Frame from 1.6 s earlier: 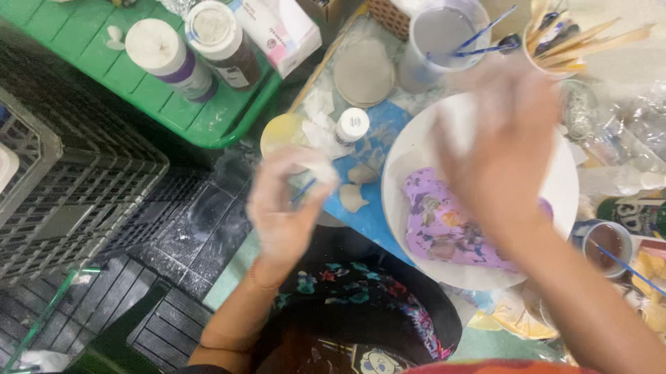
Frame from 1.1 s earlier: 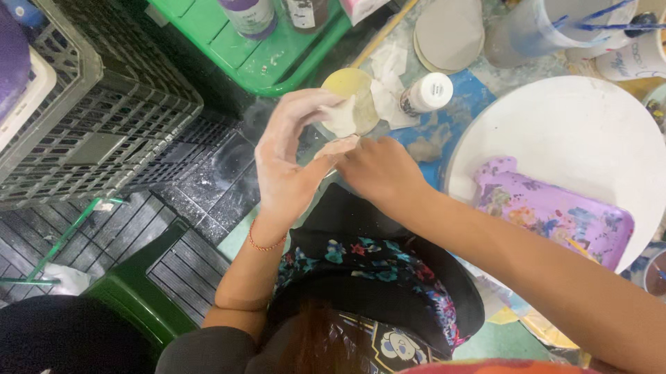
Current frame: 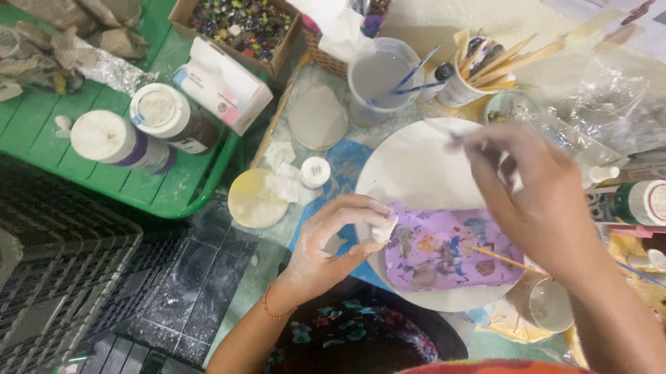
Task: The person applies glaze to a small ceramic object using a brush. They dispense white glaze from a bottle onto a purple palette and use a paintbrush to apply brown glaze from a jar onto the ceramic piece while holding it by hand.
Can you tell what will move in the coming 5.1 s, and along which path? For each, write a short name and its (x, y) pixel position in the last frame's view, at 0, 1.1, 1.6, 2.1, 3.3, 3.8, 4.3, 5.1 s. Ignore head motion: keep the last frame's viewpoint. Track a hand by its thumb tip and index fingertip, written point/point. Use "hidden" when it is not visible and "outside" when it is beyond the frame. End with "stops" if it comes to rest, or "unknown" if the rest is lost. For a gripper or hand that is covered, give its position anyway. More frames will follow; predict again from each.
small white ceramic piece: (384, 229) (358, 186) (378, 195) (398, 208) (437, 241) (434, 236) (430, 233) (424, 231)
blue flat brush with orange bristles: (463, 139) (463, 40) (430, 50) (402, 59) stops
thin blue paintbrush: (641, 274) (641, 274) (641, 274) (641, 274) (596, 274) (600, 272) (594, 273) (601, 289)
left hand: (383, 244)/(382, 218) (366, 209)/(355, 175) (382, 220)/(378, 185) (401, 230)/(404, 195) (434, 264)/(445, 226) (433, 259)/(442, 220) (427, 256)/(439, 219) (422, 254)/(431, 218)
right hand: (474, 158)/(469, 136) outside unknown

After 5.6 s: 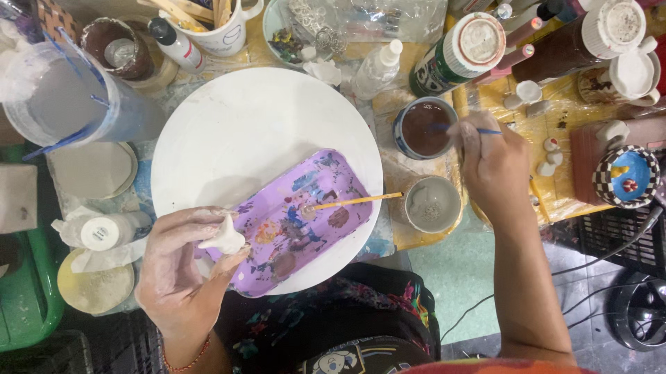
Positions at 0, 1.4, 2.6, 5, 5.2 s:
small white ceramic piece: (226, 238) (223, 240) (120, 269) (132, 271) (125, 271)
blue flat brush with orange bristles: (81, 57) (81, 57) (81, 57) (66, 60) (88, 94)
thin blue paintbrush: (470, 130) (486, 137) (104, 85) (86, 82) (86, 82)
left hand: (248, 254)/(214, 228) (249, 254)/(210, 229) (155, 277)/(91, 271) (162, 274)/(106, 267) (155, 275)/(100, 272)
right hand: (465, 122)/(457, 132) (485, 133)/(492, 149) (47, 61)/(52, 62) (17, 13)/(29, 15) (52, 98)/(66, 90)

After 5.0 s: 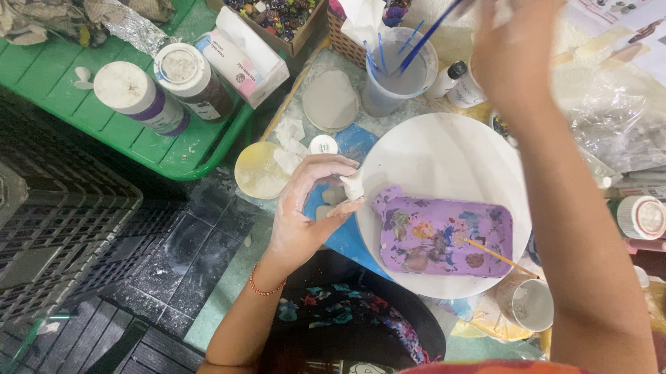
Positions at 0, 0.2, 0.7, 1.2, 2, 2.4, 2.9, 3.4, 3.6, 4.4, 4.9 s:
small white ceramic piece: (353, 186) (348, 181) (297, 171) (247, 156) (241, 169) (246, 168) (243, 166) (242, 168) (242, 166) (241, 167) (213, 166)
blue flat brush with orange bristles: (429, 35) (402, 56) (417, 44) (465, 50) (295, 144) (291, 141) (286, 130) (294, 116) (294, 102) (294, 119) (288, 168)
left hand: (359, 204)/(351, 170) (354, 201)/(343, 169) (307, 197)/(290, 160) (267, 173)/(239, 148) (261, 186)/(233, 160) (265, 185)/(239, 158) (262, 183)/(238, 158) (261, 183)/(234, 157) (262, 182)/(236, 157) (260, 183)/(233, 158) (234, 181)/(205, 156)
right hand: (479, 9)/(473, 12) (407, 46)/(411, 48) (449, 37)/(440, 44) (512, 48)/(504, 38) (300, 142)/(296, 141) (290, 138)/(289, 135) (281, 121)/(293, 118) (298, 102)/(305, 106) (300, 97)/(305, 100) (296, 125)/(293, 116) (302, 226)/(295, 221)

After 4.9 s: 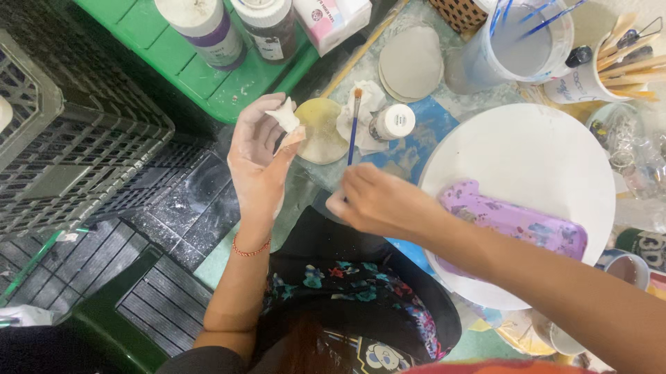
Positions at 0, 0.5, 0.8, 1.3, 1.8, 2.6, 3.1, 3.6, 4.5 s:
small white ceramic piece: (285, 115) (280, 111) (282, 110) (288, 110) (400, 188) (490, 304) (497, 337) (501, 362) (504, 295)
blue flat brush with orange bristles: (353, 135) (352, 135) (348, 149) (453, 184) (583, 228) (599, 295) (593, 310) (616, 365) (574, 371)
left hand: (303, 137)/(280, 102) (300, 134)/(274, 98) (300, 131)/(276, 95) (307, 134)/(284, 97) (404, 216)/(402, 174) (478, 313)/(499, 292) (474, 362)/(502, 323) outside/(505, 351) (492, 299)/(516, 286)
right hand: (357, 202)/(352, 195) (341, 202)/(346, 198) (341, 220)/(339, 211) (403, 227)/(400, 217) outside/(633, 253) outside/(643, 321) outside/(656, 350) outside (572, 360)/(564, 360)

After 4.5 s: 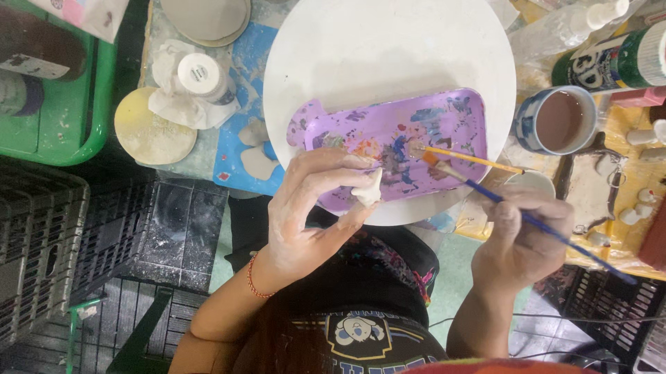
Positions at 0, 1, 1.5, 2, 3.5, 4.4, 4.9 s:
small white ceramic piece: (368, 188) (373, 188) (373, 188) (372, 187) (391, 213) (395, 231) (397, 237)
blue flat brush with orange bristles: (526, 216) (465, 243) (462, 246) (469, 242) (526, 251) (519, 241) (523, 249)
left hand: (371, 197)/(361, 175) (374, 201)/(367, 175) (375, 201)/(367, 173) (374, 199)/(367, 173) (388, 226)/(387, 200) (392, 245)/(396, 216) (394, 249)/(400, 217)
right hand: (514, 207)/(517, 209) (448, 221)/(466, 218) (448, 229)/(464, 224) (460, 223)/(464, 215) (553, 253)/(529, 247) (556, 241)/(528, 232) (566, 253)/(536, 236)

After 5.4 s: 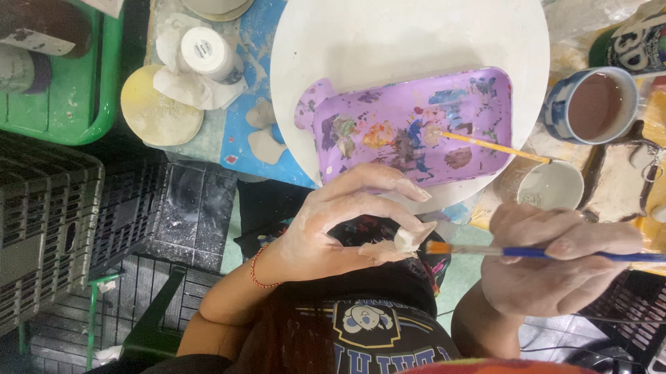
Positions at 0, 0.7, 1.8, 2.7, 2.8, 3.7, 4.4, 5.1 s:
blue flat brush with orange bristles: (546, 252) (551, 246) (554, 242) (550, 214) (555, 221) (549, 252) (542, 284) (535, 278)
right hand: (598, 258)/(563, 240) (598, 262)/(576, 234) (544, 223)/(617, 257) (573, 219)/(566, 209) (580, 227)/(591, 218) (576, 250)/(567, 231) (590, 299)/(578, 276) (579, 297)/(572, 272)

